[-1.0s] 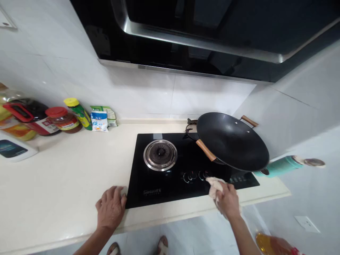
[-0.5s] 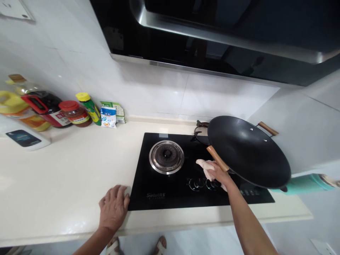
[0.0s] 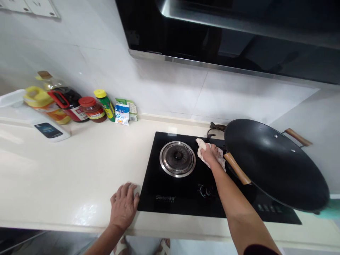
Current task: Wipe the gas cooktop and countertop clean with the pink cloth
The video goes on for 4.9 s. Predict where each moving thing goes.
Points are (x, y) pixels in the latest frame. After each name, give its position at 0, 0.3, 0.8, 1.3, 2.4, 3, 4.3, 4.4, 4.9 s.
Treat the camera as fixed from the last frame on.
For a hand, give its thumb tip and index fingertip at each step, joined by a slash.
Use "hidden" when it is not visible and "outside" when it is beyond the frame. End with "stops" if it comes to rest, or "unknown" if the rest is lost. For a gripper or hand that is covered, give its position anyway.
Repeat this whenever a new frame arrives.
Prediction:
pink cloth: (209, 152) (204, 166) (172, 198) (205, 166) (210, 168) (187, 179) (215, 206) (214, 208) (180, 205)
right hand: (203, 149)/(206, 144) (195, 159)/(199, 155) (165, 204)/(161, 190) (204, 166)/(204, 158) (212, 176)/(211, 161) (178, 190)/(184, 179) (219, 190)/(218, 181) (220, 193)/(218, 184) (176, 202)/(177, 191)

